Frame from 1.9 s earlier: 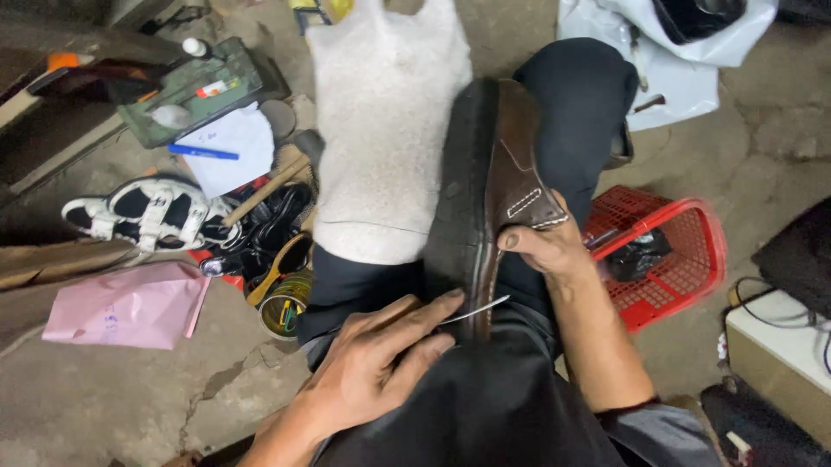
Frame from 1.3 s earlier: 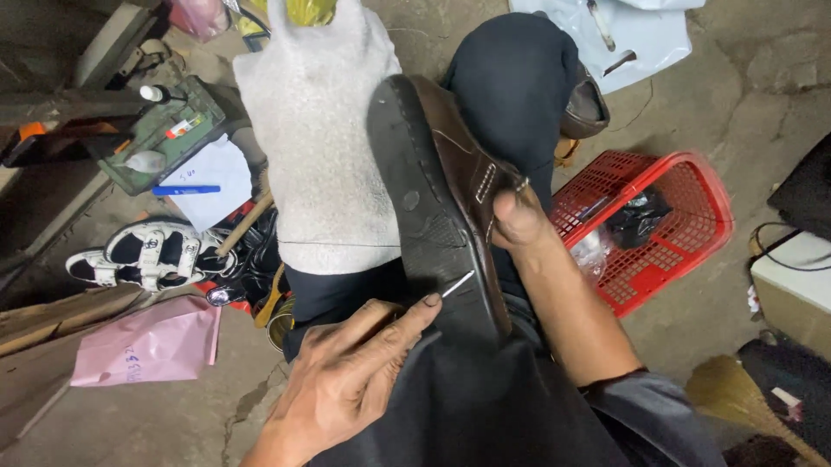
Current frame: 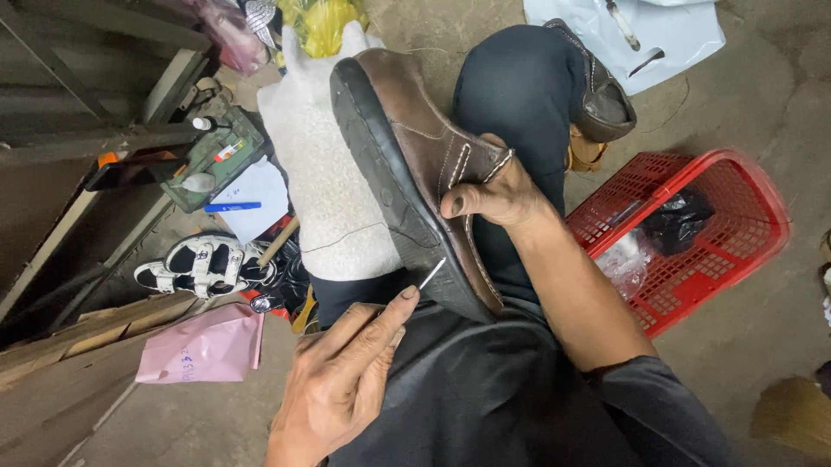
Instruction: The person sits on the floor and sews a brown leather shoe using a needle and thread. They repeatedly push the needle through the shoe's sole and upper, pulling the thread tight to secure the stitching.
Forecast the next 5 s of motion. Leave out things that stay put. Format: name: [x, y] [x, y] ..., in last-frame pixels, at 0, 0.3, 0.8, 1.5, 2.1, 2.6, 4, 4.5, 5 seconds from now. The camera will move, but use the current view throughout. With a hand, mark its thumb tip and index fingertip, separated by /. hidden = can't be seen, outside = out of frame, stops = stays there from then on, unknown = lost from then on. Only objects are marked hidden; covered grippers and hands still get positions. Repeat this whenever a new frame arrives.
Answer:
brown leather shoe: [413, 182] [416, 180] [447, 186] [432, 186] [425, 150] [406, 185] [411, 191] [408, 186] [415, 184]
wooden-handled sewing awl: [415, 291] [414, 289] [373, 274] [385, 261] [387, 231] [350, 246] [351, 243] [354, 238] [357, 229]
left hand: [388, 331]/[411, 293] [385, 330]/[409, 292] [348, 309]/[370, 278] [359, 295]/[384, 261] [380, 266]/[395, 219] [335, 263]/[361, 242] [335, 265]/[355, 244] [346, 262]/[362, 237] [347, 241]/[366, 235]
right hand: [446, 209]/[421, 168] [445, 206]/[428, 167] [445, 212]/[456, 212] [420, 256]/[423, 250] [411, 231]/[409, 232] [522, 172]/[515, 142] [436, 204]/[428, 212] [414, 221]/[408, 224] [428, 216]/[417, 217]

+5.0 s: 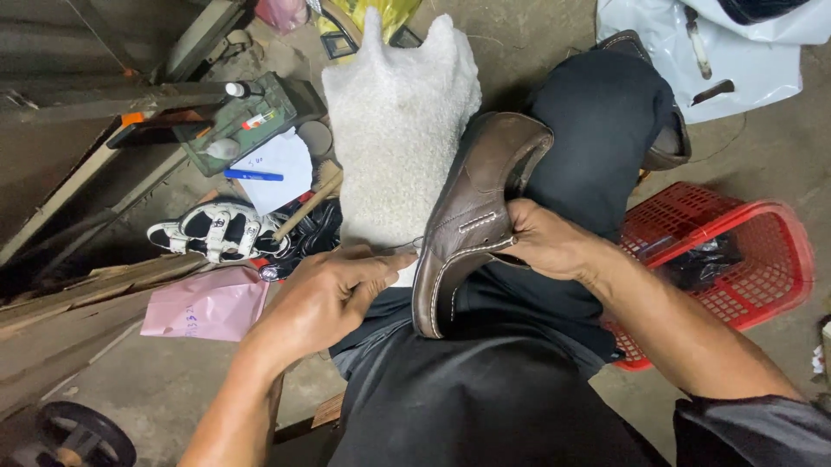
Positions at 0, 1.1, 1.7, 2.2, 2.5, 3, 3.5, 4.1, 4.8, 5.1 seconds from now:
brown leather shoe: [470, 218] [462, 224] [446, 213] [453, 225] [453, 225] [460, 232] [449, 226] [471, 219] stops
wooden-handled sewing awl: [405, 261] hidden [283, 303] [338, 283] [324, 287] hidden hidden hidden [367, 279] [259, 286]
black thread: [390, 246] [376, 249] [386, 260] [387, 255] [384, 248] [379, 249] [384, 245] [390, 254] [408, 250] [379, 257]
left hand: [394, 273]/[412, 267] [391, 289]/[408, 280] [352, 301]/[322, 315] [361, 282]/[341, 306] [346, 290]/[345, 318] [384, 309]/[392, 306] [359, 317]/[344, 348] [352, 261]/[349, 238] [389, 278]/[392, 279] [267, 291]/[277, 276]
right hand: [473, 246]/[460, 243] [483, 239]/[467, 239] [482, 237]/[483, 244] [543, 201]/[563, 177] [435, 273]/[439, 249] [405, 307]/[404, 248] [458, 280]/[451, 230] [538, 236]/[558, 258] [516, 218]/[505, 200] [521, 234]/[520, 230]

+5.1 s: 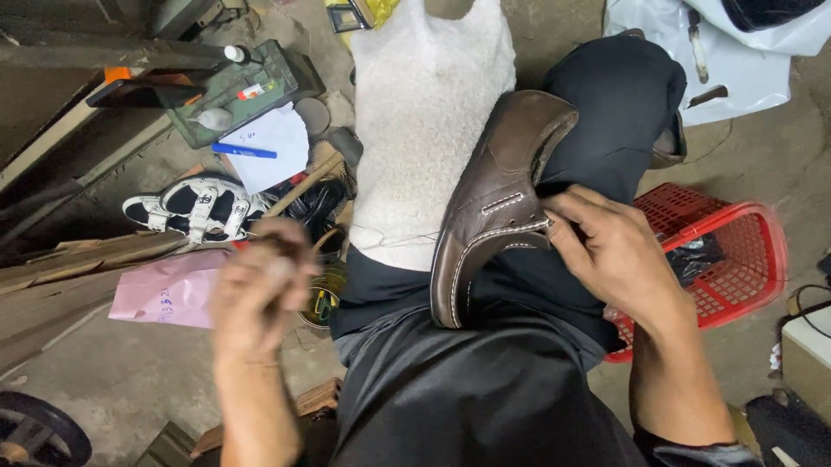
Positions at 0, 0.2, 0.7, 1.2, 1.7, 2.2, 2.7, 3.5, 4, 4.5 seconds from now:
wooden-handled sewing awl: [273, 259] hidden hidden hidden hidden hidden hidden hidden hidden [414, 301]
black thread: [390, 239] [367, 238] [419, 225] [419, 227] [416, 227] [415, 227] [410, 257] [419, 287] [410, 258] [401, 230]
left hand: [282, 265]/[291, 250] [169, 241]/[180, 260] [408, 242]/[408, 221] [391, 254]/[412, 232] [392, 266]/[413, 235] [392, 261]/[410, 239] [395, 259]/[420, 241] [419, 259]/[427, 266] [382, 256]/[378, 221] [437, 315]/[424, 275]
right hand: [548, 217]/[544, 214] [550, 227]/[548, 210] [554, 226]/[577, 232] [563, 246]/[563, 229] [557, 241]/[560, 225] [558, 227]/[563, 187] [614, 173]/[646, 204] [692, 76]/[682, 113] [599, 191]/[578, 157] [497, 263]/[479, 245]

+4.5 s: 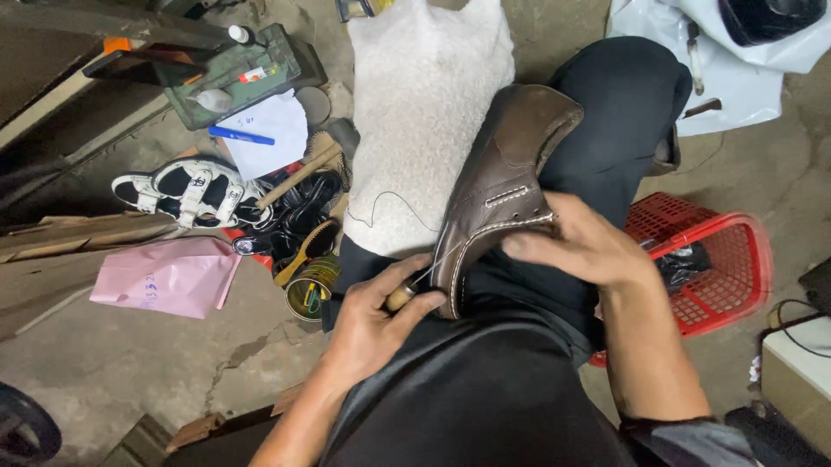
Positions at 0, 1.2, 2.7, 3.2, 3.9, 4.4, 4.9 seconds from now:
brown leather shoe: [500, 195] [518, 189] [502, 191] [506, 180] [480, 193] stops
wooden-handled sewing awl: [413, 285] [518, 289] [437, 256] [446, 242] [417, 231] [411, 239] [407, 237]
black thread: [392, 197] [392, 197] [392, 197] [392, 197] [392, 197] [394, 223] [396, 222]
left hand: [437, 300]/[425, 259] [474, 319]/[516, 286] [398, 287]/[433, 255] [413, 274]/[452, 235] [393, 254]/[425, 231] [392, 263]/[415, 239] [390, 260]/[412, 237]
right hand: [500, 247]/[483, 229] [567, 204]/[540, 137] [468, 252]/[463, 233] [480, 227]/[470, 231] [569, 204]/[560, 168] [537, 209]/[532, 203] [738, 160]/[742, 135]

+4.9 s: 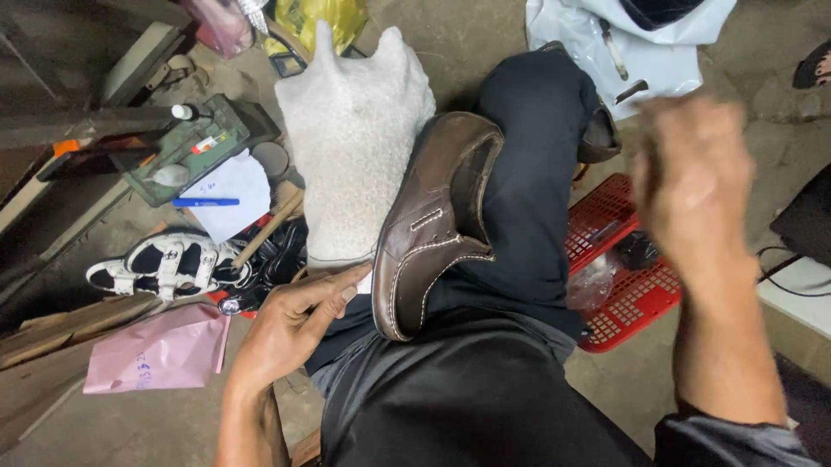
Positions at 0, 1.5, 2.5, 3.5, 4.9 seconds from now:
black thread: [343, 261] [343, 258] [342, 252] [335, 252] [377, 245]
right hand: [640, 146]/[635, 123] [488, 209]/[486, 208] [520, 207]/[503, 212] [561, 127]/[548, 126] [436, 250]/[418, 241]

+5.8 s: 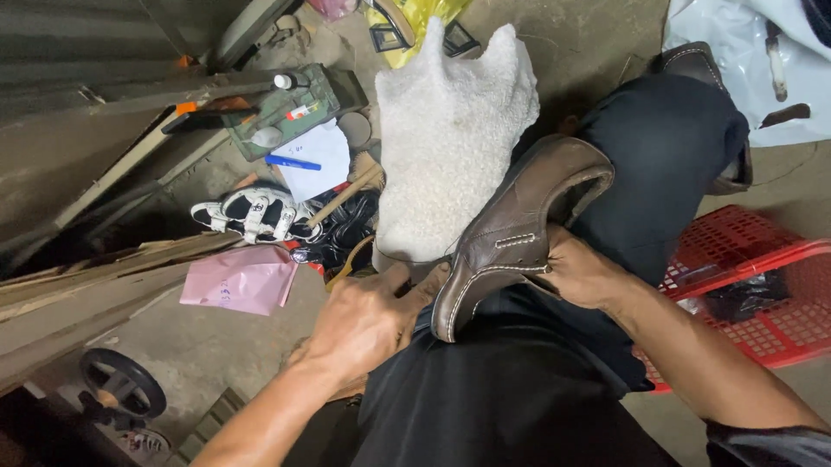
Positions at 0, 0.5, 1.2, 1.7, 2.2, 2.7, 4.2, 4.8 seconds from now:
brown leather shoe: [513, 228] [511, 231] [503, 240] [499, 243] [502, 239] [512, 238] [499, 253] [514, 239]
wooden-handled sewing awl: hidden hidden hidden [407, 286] [403, 281] [368, 297] [309, 374] hidden
black thread: [418, 261] [415, 258] [407, 263] [405, 264] [405, 262] [407, 267] [396, 272] [408, 264]
left hand: [415, 297]/[432, 299] [408, 306]/[420, 323] [411, 308]/[426, 301] [426, 296]/[393, 309] [422, 293]/[389, 302] [386, 303]/[365, 316] [333, 365]/[319, 393] [359, 342]/[351, 340]
right hand: [498, 266]/[480, 250] [496, 265]/[480, 248] [528, 271]/[504, 267] [522, 265]/[492, 264] [525, 268]/[496, 270] [551, 260]/[557, 258] [424, 347]/[426, 279] [600, 307]/[594, 293]

